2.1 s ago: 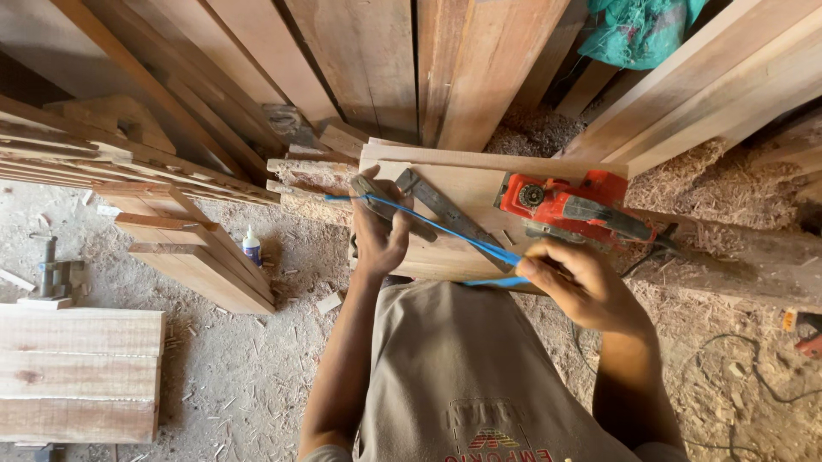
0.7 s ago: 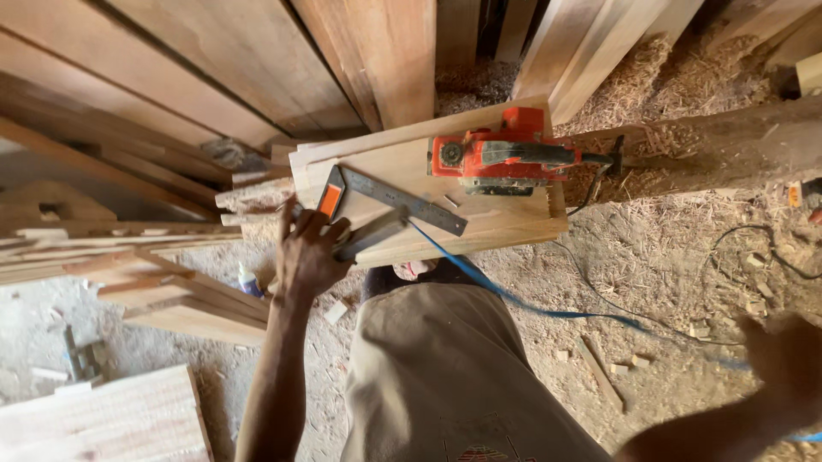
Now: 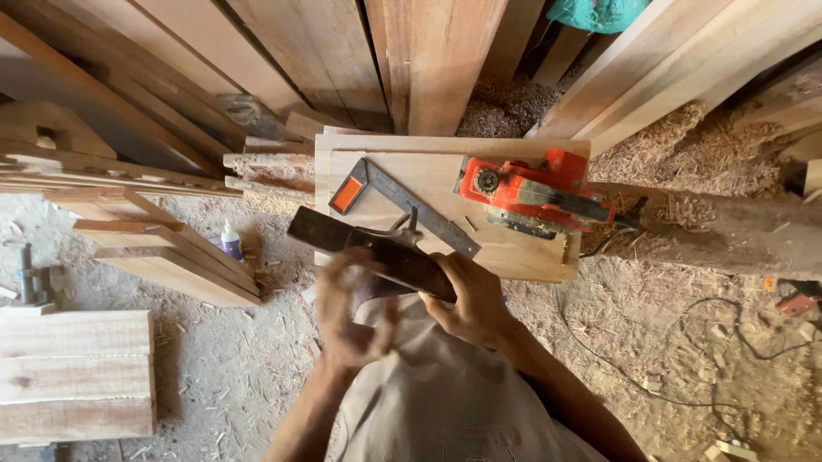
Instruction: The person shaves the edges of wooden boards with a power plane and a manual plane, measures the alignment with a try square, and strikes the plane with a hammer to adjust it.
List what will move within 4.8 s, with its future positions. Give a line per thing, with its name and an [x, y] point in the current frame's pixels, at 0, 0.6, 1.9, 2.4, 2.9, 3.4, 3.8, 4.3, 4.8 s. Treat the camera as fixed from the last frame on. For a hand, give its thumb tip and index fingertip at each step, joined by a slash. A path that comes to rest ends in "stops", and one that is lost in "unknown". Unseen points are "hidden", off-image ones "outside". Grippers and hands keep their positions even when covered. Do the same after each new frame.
red electric power planer: [529, 195] [529, 195] [563, 188] [551, 188] [535, 185] [532, 186] [531, 190] [525, 192] [529, 211]
wooden planer fence with metal bracket: [372, 254] [351, 309] [419, 240] [449, 234] [460, 220] [474, 200] [476, 197] [468, 203] [471, 207]
blue plastic string: hidden hidden [456, 299] hidden hidden hidden hidden [458, 322] hidden
left hand: [384, 292]/[379, 260] [365, 319]/[358, 311] [437, 289]/[435, 283] [464, 279]/[461, 275] [474, 270]/[471, 262] [475, 245]/[483, 238] [481, 236]/[484, 236] [479, 241]/[478, 238] [493, 243]/[453, 233]
right hand: [425, 294]/[430, 256] [409, 317]/[396, 295] [583, 185]/[604, 191] [559, 198]/[581, 199] [554, 203]/[578, 206] [555, 202]/[580, 206] [558, 206]/[583, 209] [554, 223]/[578, 210] [536, 201]/[556, 185]

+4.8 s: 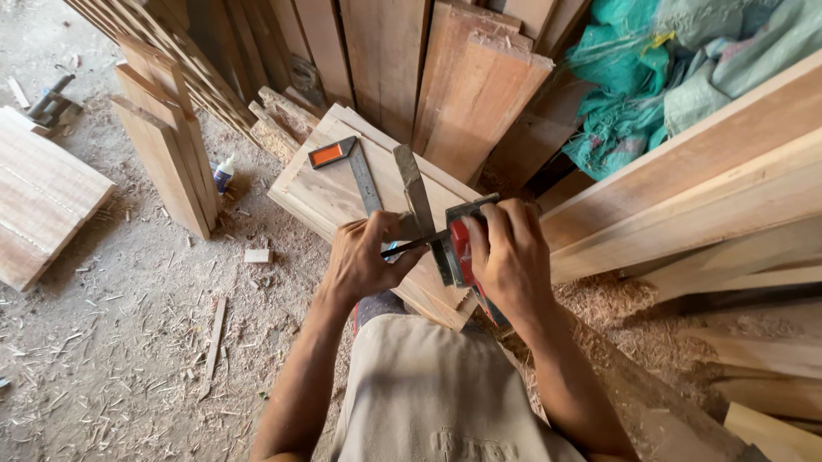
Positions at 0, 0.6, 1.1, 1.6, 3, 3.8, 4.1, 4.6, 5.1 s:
red electric power planer: [467, 254] [454, 242] [459, 235] [451, 235] [474, 256] [464, 251] [464, 254] [462, 260] [465, 261]
wooden planer fence with metal bracket: [420, 209] [406, 205] [407, 195] [401, 196] [419, 208] stops
left hand: [424, 246]/[398, 221] [420, 245]/[398, 205] [423, 242]/[402, 197] [419, 242]/[397, 198] [435, 246]/[408, 215] stops
right hand: [464, 220]/[481, 214] [448, 217]/[470, 203] [456, 214]/[464, 200] [446, 213]/[454, 194] [468, 215]/[495, 206] [465, 219]/[474, 211] [464, 219]/[469, 209] [464, 221]/[455, 200] [460, 219]/[465, 193]

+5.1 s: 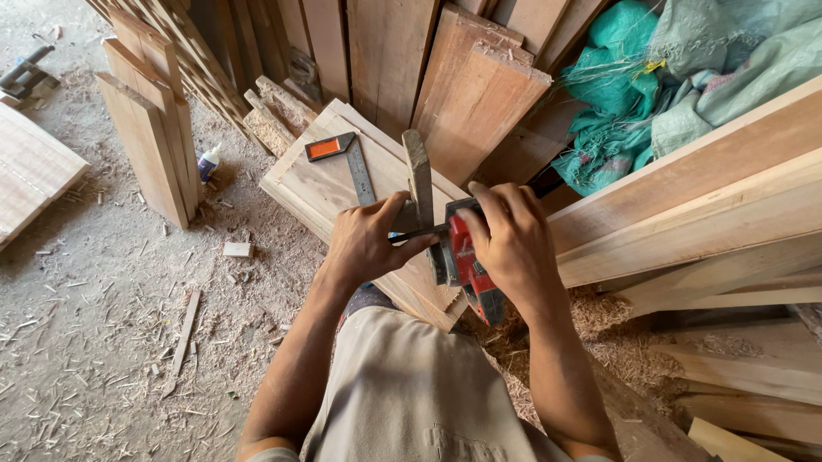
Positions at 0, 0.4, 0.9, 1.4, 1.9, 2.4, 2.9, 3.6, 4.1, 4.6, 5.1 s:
red electric power planer: [466, 257] [467, 253] [448, 210] [451, 218] [458, 228] [462, 234] [464, 235] [458, 247] [456, 249] [459, 250] [471, 241]
wooden planer fence with metal bracket: [423, 196] [421, 191] [383, 158] [386, 164] [397, 173] [400, 180] [409, 177] stops
left hand: [436, 240]/[411, 205] [435, 233]/[409, 198] [405, 198]/[367, 188] [409, 207]/[376, 194] [420, 219]/[386, 203] [424, 223]/[391, 206] [429, 221]/[393, 200] [431, 229]/[394, 210] [432, 232]/[395, 208] [431, 234]/[397, 207] [435, 229]/[401, 210]
right hand: [464, 215]/[471, 190] [475, 212]/[465, 196] [465, 173]/[459, 158] [459, 190]/[454, 155] [472, 205]/[466, 164] [478, 213]/[474, 169] [479, 216]/[477, 171] [449, 195]/[473, 199] [451, 197]/[462, 189] [462, 203]/[449, 181] [475, 172]/[469, 143]

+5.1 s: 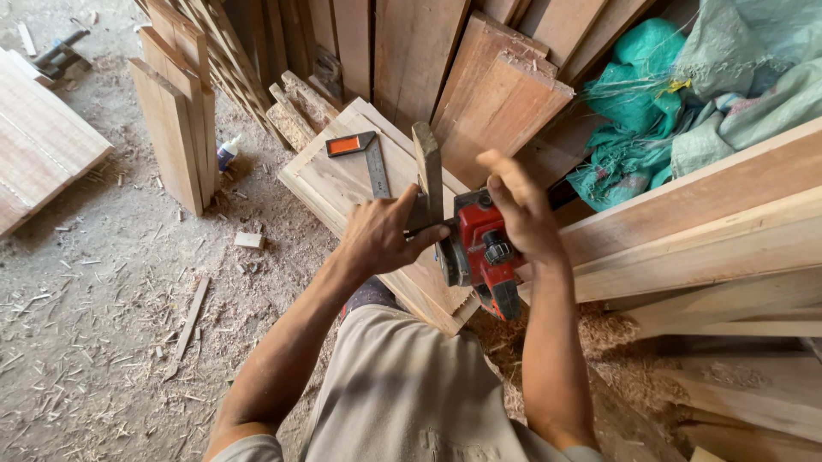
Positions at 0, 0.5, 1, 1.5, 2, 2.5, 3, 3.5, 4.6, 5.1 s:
red electric power planer: [483, 249] [476, 251] [477, 255] [478, 252] [494, 256] [501, 291] [515, 293] [519, 289] [511, 310] [520, 289]
wooden planer fence with metal bracket: [430, 184] [434, 182] [442, 180] [457, 173] [498, 161] [479, 244] [502, 246] [504, 250] [464, 298] [489, 303]
blue plastic string: hidden hidden hidden hidden hidden [442, 232] [468, 222] [479, 218] [469, 223] [460, 214]
left hand: [449, 233]/[416, 213] [441, 214]/[418, 209] [441, 197]/[427, 202] [460, 186]/[438, 192] [505, 195]/[474, 177] [493, 316]/[448, 267] [508, 312]/[469, 261] [516, 301]/[477, 260] [474, 333]/[449, 290] [487, 329]/[471, 284]
right hand: [493, 180]/[488, 153] [493, 178]/[467, 173] [488, 186]/[478, 204] [504, 184]/[489, 200] [536, 184]/[516, 197] [547, 216]/[514, 252] [560, 245]/[529, 268] [558, 259]/[533, 266] [543, 305]/[536, 295] [541, 302]/[552, 302]

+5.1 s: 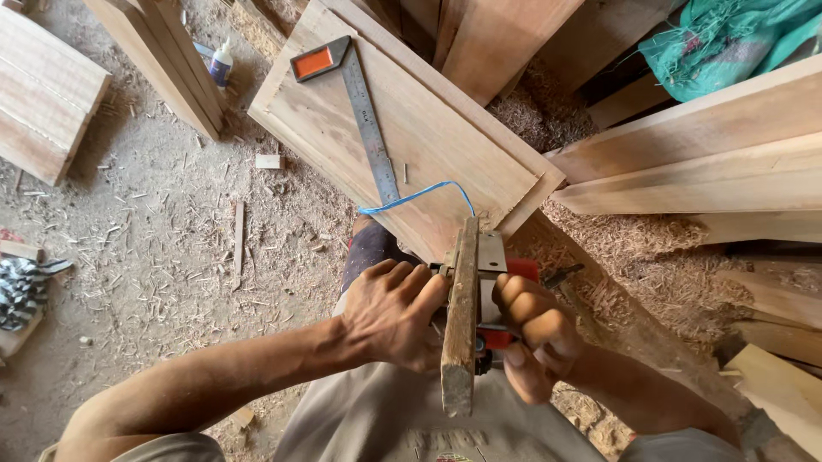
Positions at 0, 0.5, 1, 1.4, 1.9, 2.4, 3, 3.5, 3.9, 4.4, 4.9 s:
red electric power planer: [493, 305] [494, 292] [489, 288] [488, 293] [446, 332] [484, 316] [483, 316] [467, 309] [460, 312] [486, 319] [459, 304]
wooden planer fence with metal bracket: [461, 312] [464, 315] [472, 313] [471, 311] [472, 297] [433, 297] [422, 327] [428, 332] [407, 335] [403, 331] [379, 293]
blue plastic string: [424, 193] [423, 193] [412, 196] [408, 202] [384, 233] [448, 211] [441, 208] [406, 213] [407, 219] [458, 218] [442, 208]
left hand: [458, 345]/[439, 288] [457, 341]/[435, 295] [464, 348]/[436, 293] [463, 354]/[438, 291] [461, 357]/[426, 287] [444, 353]/[423, 282] [434, 348]/[412, 307] [415, 344]/[403, 312] [399, 339]/[396, 311] [406, 305]/[400, 301] [373, 282]/[375, 271]
right hand: [508, 343]/[525, 342] [513, 347]/[534, 346] [521, 333]/[540, 343] [524, 339]/[539, 347] [525, 321]/[519, 331] [622, 299]/[607, 305] [559, 238]/[561, 232] [420, 171]/[403, 170] [428, 188]/[430, 189] [519, 192]/[529, 194] [631, 341]/[637, 351]

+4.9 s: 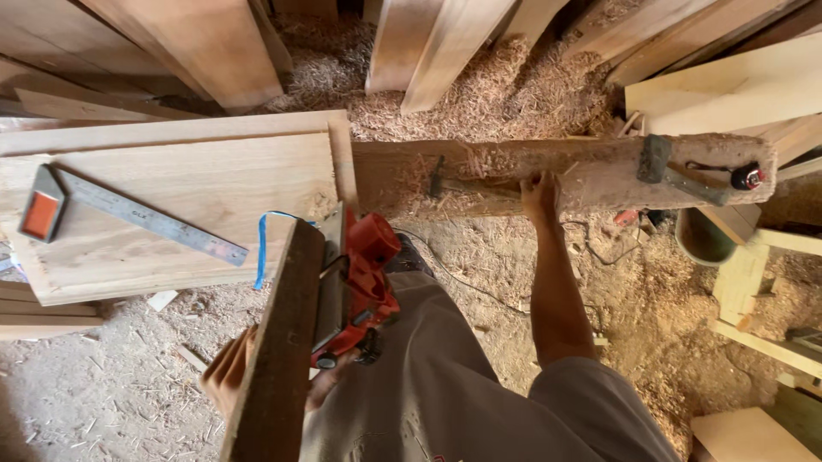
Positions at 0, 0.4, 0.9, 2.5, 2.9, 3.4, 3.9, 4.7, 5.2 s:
red electric power planer: [356, 285] [362, 277] [310, 304] [291, 316] [292, 321] [304, 318] [306, 302] [323, 284] [316, 282]
wooden planer fence with metal bracket: [280, 344] [324, 325] [288, 349] [217, 379] [226, 376] [214, 370] [221, 356] [230, 349] [226, 330]
try square with orange handle: [116, 205] [116, 205] [120, 190] hidden [480, 80] [398, 179] [410, 155] [407, 151] [405, 132]
blue plastic string: [263, 231] [249, 239] [196, 271] [262, 100] [180, 69] [225, 127] [238, 132] [270, 152] [274, 152]
left hand: [267, 341]/[258, 333] [305, 337]/[290, 321] [291, 363]/[260, 351] [281, 395]/[226, 357] [281, 393]/[225, 367] [284, 378]/[236, 347] [293, 364]/[238, 318] [233, 332]/[232, 334] [234, 327]/[231, 326]
right hand: [520, 173]/[532, 175] [354, 124]/[351, 107] [166, 210]/[149, 211] outside [502, 86]/[486, 49] [384, 184]/[394, 160] [383, 169]/[391, 140] [386, 169]/[397, 144] [390, 150]/[397, 123]

